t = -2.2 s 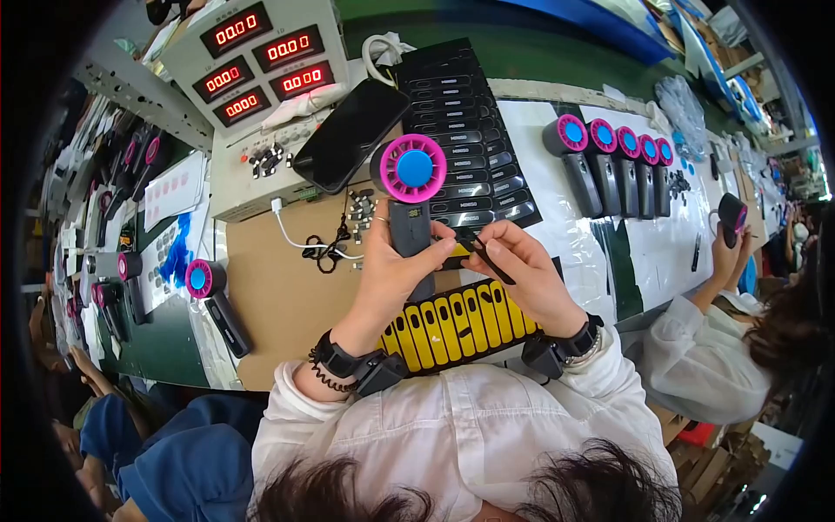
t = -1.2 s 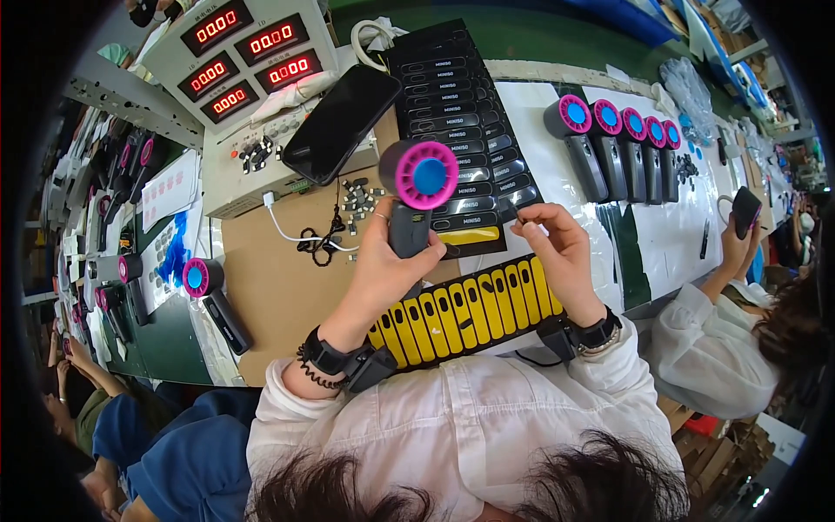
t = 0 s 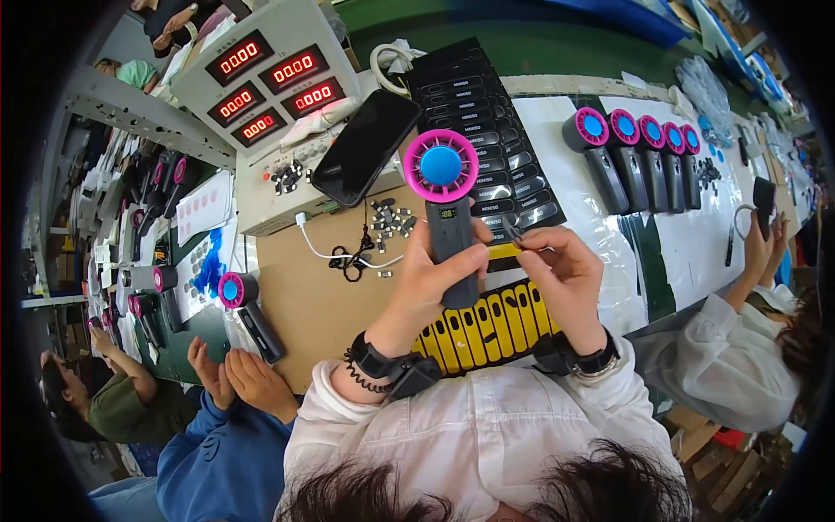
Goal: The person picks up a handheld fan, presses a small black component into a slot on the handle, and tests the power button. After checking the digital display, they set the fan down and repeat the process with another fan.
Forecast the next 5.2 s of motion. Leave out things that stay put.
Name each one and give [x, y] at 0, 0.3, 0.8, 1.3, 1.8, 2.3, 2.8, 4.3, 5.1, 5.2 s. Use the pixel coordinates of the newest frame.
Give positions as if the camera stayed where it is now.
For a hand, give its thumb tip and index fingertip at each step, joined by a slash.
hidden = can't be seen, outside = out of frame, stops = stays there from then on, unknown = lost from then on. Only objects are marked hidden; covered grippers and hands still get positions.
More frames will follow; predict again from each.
handheld fan with pink and blue head: [447, 209] [442, 206] [436, 209] [436, 209] [437, 210] [435, 212] [436, 211] [417, 200] stops
black MINISO adhesive faceplate: [517, 238] [504, 252] [514, 245] [458, 243] [460, 244] [459, 245] [458, 243] [446, 235] stops
left hand: [488, 254]/[467, 203] [492, 250]/[466, 194] [431, 218]/[458, 199] [392, 216]/[467, 219] [395, 218]/[466, 213] [394, 219]/[467, 212] [394, 220]/[471, 215] [425, 209]/[435, 184] [449, 228]/[435, 182] [449, 228]/[435, 182]
right hand: [522, 258]/[524, 243] [508, 269]/[511, 251] [518, 277]/[518, 252] [476, 279]/[471, 257] [476, 281]/[472, 257] [475, 281]/[471, 257] [475, 280]/[471, 257] [470, 286]/[465, 257] [468, 287]/[461, 263] [468, 287]/[461, 263]

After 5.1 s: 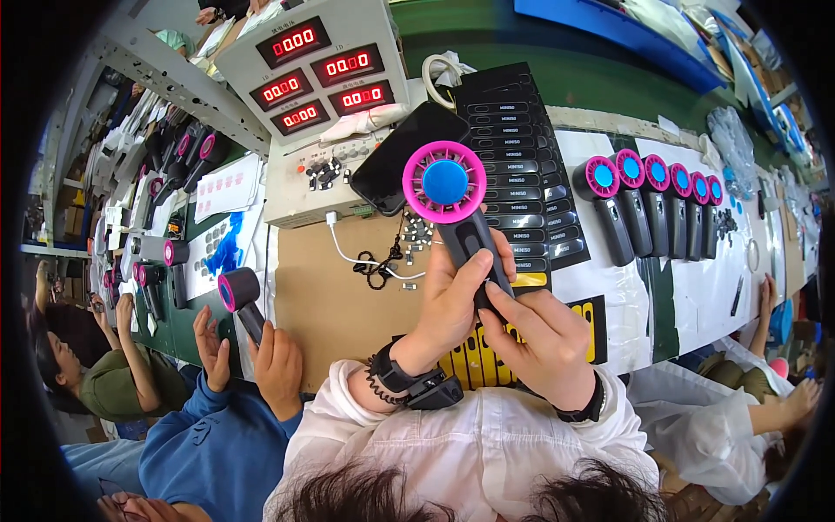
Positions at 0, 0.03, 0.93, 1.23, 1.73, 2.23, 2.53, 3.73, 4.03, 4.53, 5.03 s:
handheld fan with pink and blue head: [461, 224] [460, 223] [464, 221] [464, 225] [469, 224] [473, 225] [473, 227] [483, 230] [486, 228] [491, 228] [495, 234]
left hand: [488, 254]/[479, 206] [488, 254]/[479, 206] [484, 244]/[482, 210] [474, 234]/[484, 215] [480, 238]/[486, 217] [488, 244]/[493, 222] [489, 247]/[489, 222] [468, 259]/[504, 216] [470, 264]/[506, 215] [472, 267]/[511, 219] [482, 278]/[515, 227]
right hand: [497, 313]/[497, 291] [497, 313]/[496, 290] [487, 309]/[492, 282] [482, 306]/[486, 281] [485, 306]/[490, 280] [488, 307]/[494, 281] [492, 311]/[498, 286] [491, 340]/[530, 263] [493, 336]/[528, 239] [491, 333]/[518, 230] [495, 301]/[511, 238]

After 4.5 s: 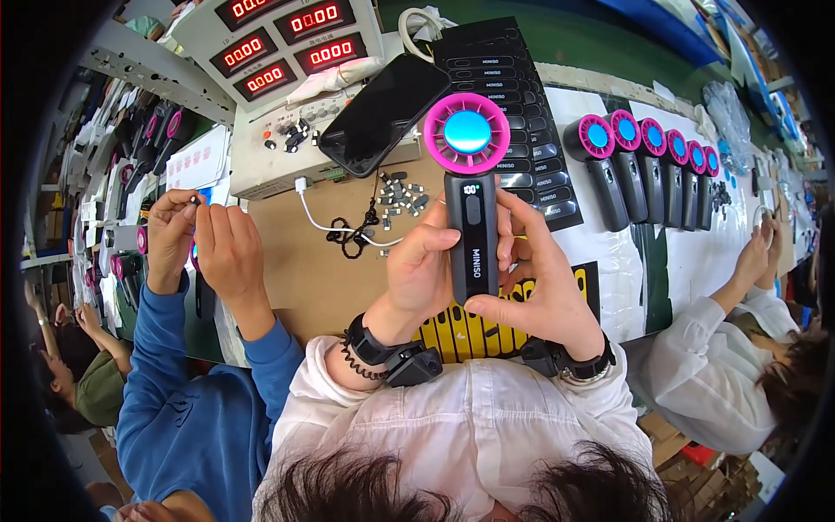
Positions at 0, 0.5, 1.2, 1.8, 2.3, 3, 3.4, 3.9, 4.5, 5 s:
handheld fan with pink and blue head: [470, 189] [476, 197] [516, 202] [507, 202] [463, 203] [463, 210] [470, 210] [468, 212] [467, 217] [391, 249]
black MINISO adhesive faceplate: [474, 235] [475, 239] [510, 247] [500, 242] [459, 246] [463, 256] [467, 255] [466, 255] [463, 260] [395, 276]
left hand: [450, 233]/[492, 180] [462, 246]/[497, 188] [497, 223]/[493, 184] [480, 204]/[488, 178] [437, 201]/[481, 200] [468, 238]/[478, 195] [475, 238]/[486, 198] [473, 237]/[481, 194] [472, 231]/[476, 187] [423, 272]/[393, 231]
right hand: [473, 306]/[500, 192] [476, 271]/[492, 201] [513, 230]/[515, 184] [514, 207]/[509, 180] [493, 219]/[468, 209] [497, 225]/[471, 214] [500, 229]/[476, 216] [501, 229]/[473, 217] [502, 234]/[478, 219] [617, 219]/[634, 187]

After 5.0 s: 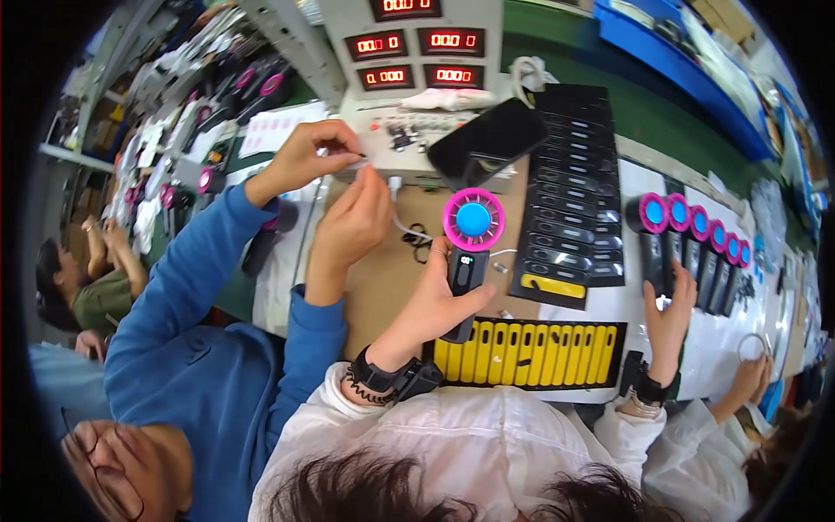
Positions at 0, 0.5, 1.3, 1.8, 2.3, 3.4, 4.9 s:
handheld fan with pink and blue head: [467, 258] [367, 295] [378, 284] stops
handheld fan with pink and blue head: [651, 241] [654, 241] [652, 275] [613, 271] [557, 254] [537, 248] [538, 254]
black MINISO adhesive faceplate: [463, 283] [368, 317] [377, 311] stops
left hand: [488, 287]/[469, 244] [391, 309]/[368, 282] [540, 310]/[544, 258] [575, 261]/[597, 255] [527, 242]/[548, 254] [509, 241]/[532, 253] [510, 250]/[525, 253]
right hand: [656, 285]/[677, 259] [631, 282]/[655, 254] [606, 318]/[643, 275] [569, 328]/[622, 265] [629, 350]/[642, 322] [600, 284]/[607, 257] [555, 277]/[557, 271]

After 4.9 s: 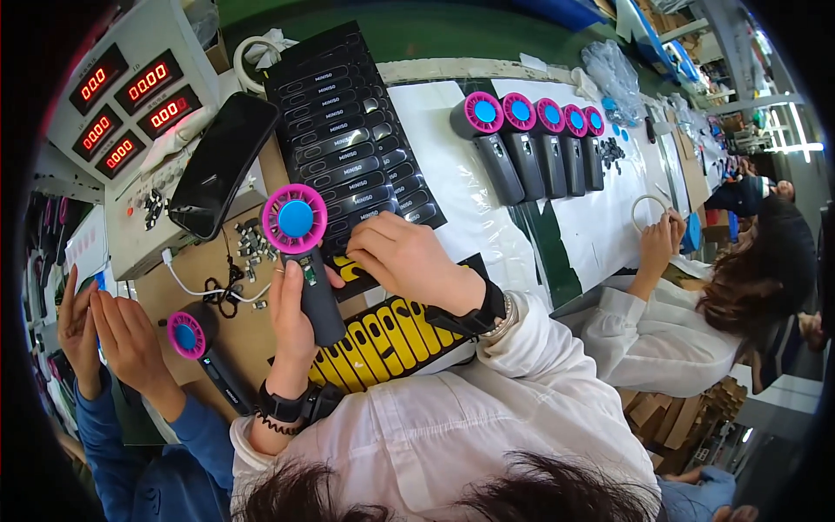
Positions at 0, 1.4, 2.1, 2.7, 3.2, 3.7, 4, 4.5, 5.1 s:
handheld fan with pink and blue head: [304, 258] [288, 260] [289, 248] [297, 246] [301, 251] [247, 268] [230, 269] [233, 247] [312, 247]
black MINISO adhesive faceplate: [361, 247] [396, 233] [364, 259] [326, 265] [341, 274] [306, 301] [283, 301] [278, 287] [357, 302]
left hand: [289, 261]/[314, 250] [266, 262]/[297, 243] [264, 256]/[306, 223] [344, 266]/[323, 232] [346, 282]/[311, 232] [302, 285]/[270, 247] [283, 287]/[253, 250] [282, 274]/[254, 236] [361, 276]/[327, 227]
right hand: [360, 256]/[358, 249] [413, 250]/[406, 220] [392, 279]/[379, 247] [369, 284]/[366, 250] [385, 255]/[377, 223] [331, 151]/[316, 92] unknown

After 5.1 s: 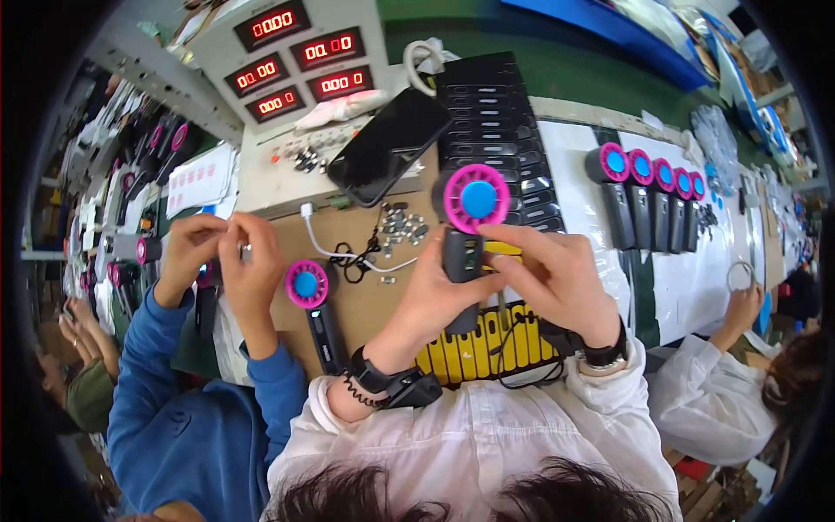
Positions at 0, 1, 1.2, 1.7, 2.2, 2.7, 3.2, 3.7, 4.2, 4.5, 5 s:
handheld fan with pink and blue head: [466, 240] [513, 311] [504, 298] [505, 301] [504, 299] [500, 300] [495, 297] [497, 294] [473, 277] [425, 260] [425, 264]
black MINISO adhesive faceplate: [501, 295] hidden hidden hidden hidden hidden hidden hidden hidden [455, 315] [454, 320]
small black button piece: hidden hidden hidden hidden hidden [421, 237] [416, 235] [436, 223] [470, 294] [490, 338] [496, 326]
left hand: [504, 276]/[481, 227] [296, 187]/[278, 134] [421, 282]/[420, 208] [504, 359]/[513, 290] [504, 355]/[509, 285] [499, 357]/[507, 286] [498, 358]/[504, 291] [500, 354]/[506, 290] [484, 342]/[485, 272] [455, 322]/[448, 259] [457, 322]/[447, 262]
right hand: [509, 262]/[491, 228] [430, 243]/[423, 234] [441, 234]/[433, 226] [442, 229]/[430, 224] [444, 219]/[430, 217] [434, 232]/[425, 229] [423, 240]/[428, 236] [444, 223]/[438, 216] [487, 241]/[478, 232] [510, 340]/[496, 334] [506, 330]/[501, 321]

